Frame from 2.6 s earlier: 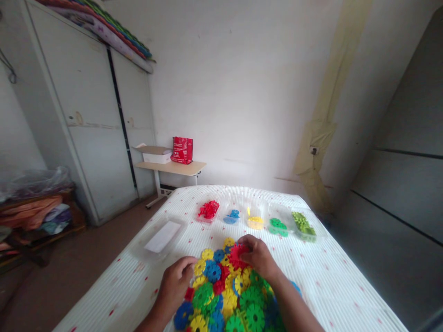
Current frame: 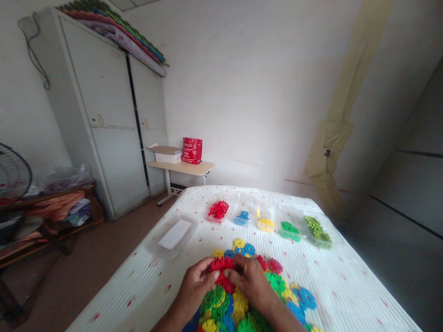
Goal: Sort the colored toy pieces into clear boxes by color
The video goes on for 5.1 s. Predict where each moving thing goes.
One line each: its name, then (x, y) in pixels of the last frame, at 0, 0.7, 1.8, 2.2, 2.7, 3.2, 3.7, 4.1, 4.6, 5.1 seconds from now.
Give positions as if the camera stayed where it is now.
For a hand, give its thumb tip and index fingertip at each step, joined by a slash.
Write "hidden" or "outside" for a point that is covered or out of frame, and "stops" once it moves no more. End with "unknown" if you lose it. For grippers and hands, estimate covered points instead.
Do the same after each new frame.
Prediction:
large red gear: (222, 265) (210, 218) hidden hidden hidden hidden hidden hidden hidden hidden
small red gear: (274, 267) (274, 267) (274, 267) (275, 264) (275, 255) (256, 268) (218, 209) hidden hidden hidden
red toy block: (262, 263) (262, 263) (262, 263) (262, 263) (262, 263) (262, 263) (262, 263) (262, 263) (269, 262) (243, 222)
left hand: (219, 271)/(221, 262) (207, 214)/(208, 219) (209, 265)/(214, 261) (201, 294)/(207, 274) (228, 266)/(231, 254) (250, 269)/(253, 261) (221, 208)/(220, 206) (244, 238)/(247, 238) (265, 264)/(269, 267) (245, 225)/(245, 223)
right hand: (228, 272)/(234, 279) (268, 253)/(266, 262) (300, 273)/(297, 277) (274, 267)/(276, 262) (278, 262)/(275, 249) (260, 285)/(257, 258) (278, 265)/(273, 262) (303, 256)/(300, 256) (304, 258)/(300, 258) (302, 259)/(297, 259)

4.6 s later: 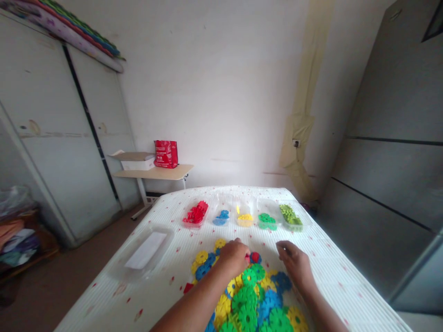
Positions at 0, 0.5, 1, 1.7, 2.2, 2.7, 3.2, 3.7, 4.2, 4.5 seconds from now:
red toy block: (247, 258) (219, 223) (192, 207) hidden hidden hidden hidden hidden hidden hidden
small round red piece: (255, 257) (255, 257) (255, 257) (255, 256) (223, 225) hidden hidden hidden hidden hidden
yellow snowflake disc: (221, 243) (221, 243) (221, 243) (221, 243) (221, 243) (221, 243) (221, 243) (220, 244) (236, 250) (241, 244)
left hand: (245, 261)/(249, 262) (222, 226)/(223, 224) (196, 208)/(194, 202) (257, 260)/(259, 251) (223, 227)/(227, 223) (195, 241)/(201, 237) (185, 271)/(193, 262) (182, 270)/(192, 263) (181, 273)/(192, 266) (181, 274)/(192, 268)
right hand: (279, 247)/(276, 247) (278, 248)/(274, 249) (275, 249)/(272, 250) (278, 250)/(275, 251) (277, 250)/(274, 251) (276, 252)/(271, 253) (271, 253)/(265, 250) (221, 243)/(220, 235) (237, 253)/(235, 248) (241, 247)/(237, 244)

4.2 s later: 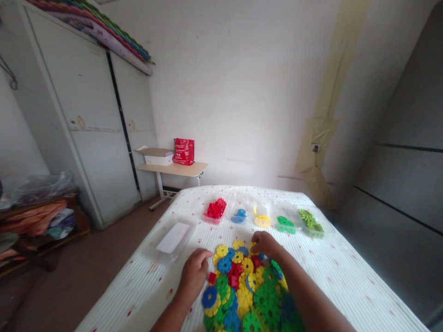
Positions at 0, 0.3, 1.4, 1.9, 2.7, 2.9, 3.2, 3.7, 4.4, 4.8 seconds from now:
yellow snowflake disc: (253, 247) (258, 243) (250, 232) (258, 214) hidden hidden hidden hidden hidden hidden
yellow snowflake disc: (221, 250) (221, 250) (221, 250) (221, 250) (224, 249) (230, 248) (251, 218) hidden hidden hidden
right hand: (255, 251)/(252, 245) (259, 245)/(256, 242) (251, 235)/(250, 234) (261, 216)/(257, 215) (228, 256)/(223, 246) (233, 253)/(229, 248) (251, 223)/(248, 221) (303, 237)/(299, 238) (324, 261)/(320, 263) (324, 261)/(320, 264)

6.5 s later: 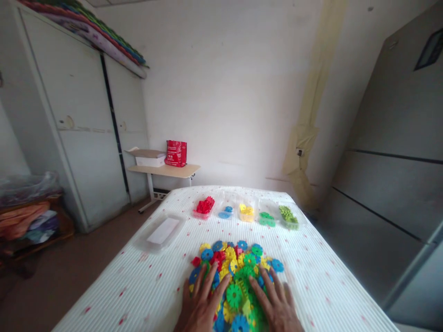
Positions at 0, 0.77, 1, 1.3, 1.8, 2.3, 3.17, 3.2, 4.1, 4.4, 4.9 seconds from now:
pile of colorful toy pieces: (236, 279) (234, 260) (234, 260) (235, 262) (234, 260) stops
lime green lattice piece: (244, 286) (240, 255) (239, 260) hidden hidden hidden hidden hidden (239, 260) (239, 257) (229, 270)
left hand: (224, 324)/(227, 277) (223, 264)/(221, 239) (223, 277)/(221, 243) unknown
right hand: (257, 313)/(251, 280) (246, 270)/(245, 244) (252, 273)/(248, 246) (265, 257)/(265, 242) (275, 250)/(273, 244) (252, 267)/(247, 250) (242, 272)/(233, 249) (242, 274)/(233, 250) (252, 247)/(250, 243) (247, 255)/(243, 248) (237, 269)/(232, 256)

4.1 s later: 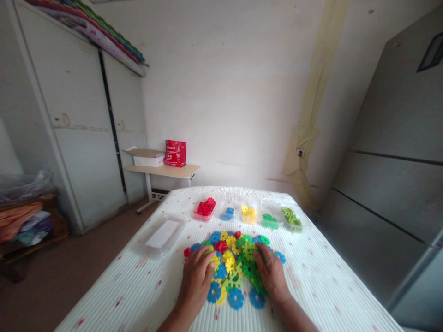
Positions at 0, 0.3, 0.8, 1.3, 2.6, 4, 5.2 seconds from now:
lime green lattice piece: (242, 265) (243, 262) (233, 275) (233, 276) (232, 278) (301, 209) (291, 207)
left hand: (209, 263)/(215, 252) (209, 263)/(215, 253) (209, 263)/(216, 253) (210, 263)/(216, 253) (207, 262)/(213, 252) (201, 257)/(203, 252) (201, 258)/(203, 253)
right hand: (257, 251)/(253, 247) (252, 260)/(247, 252) (241, 275)/(235, 261) (242, 283)/(235, 265) (240, 287)/(231, 267) (308, 215)/(305, 213) (294, 205)/(292, 207)

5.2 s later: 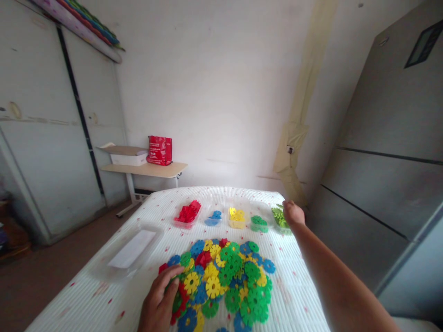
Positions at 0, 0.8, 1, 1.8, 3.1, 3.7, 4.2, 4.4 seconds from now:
right hand: (285, 206)/(283, 208) (270, 228)/(265, 228) (249, 252)/(244, 254) (246, 255)/(245, 249) (264, 267)/(247, 264) (264, 271)/(251, 269) (257, 272)/(245, 263) (255, 259)/(252, 262)

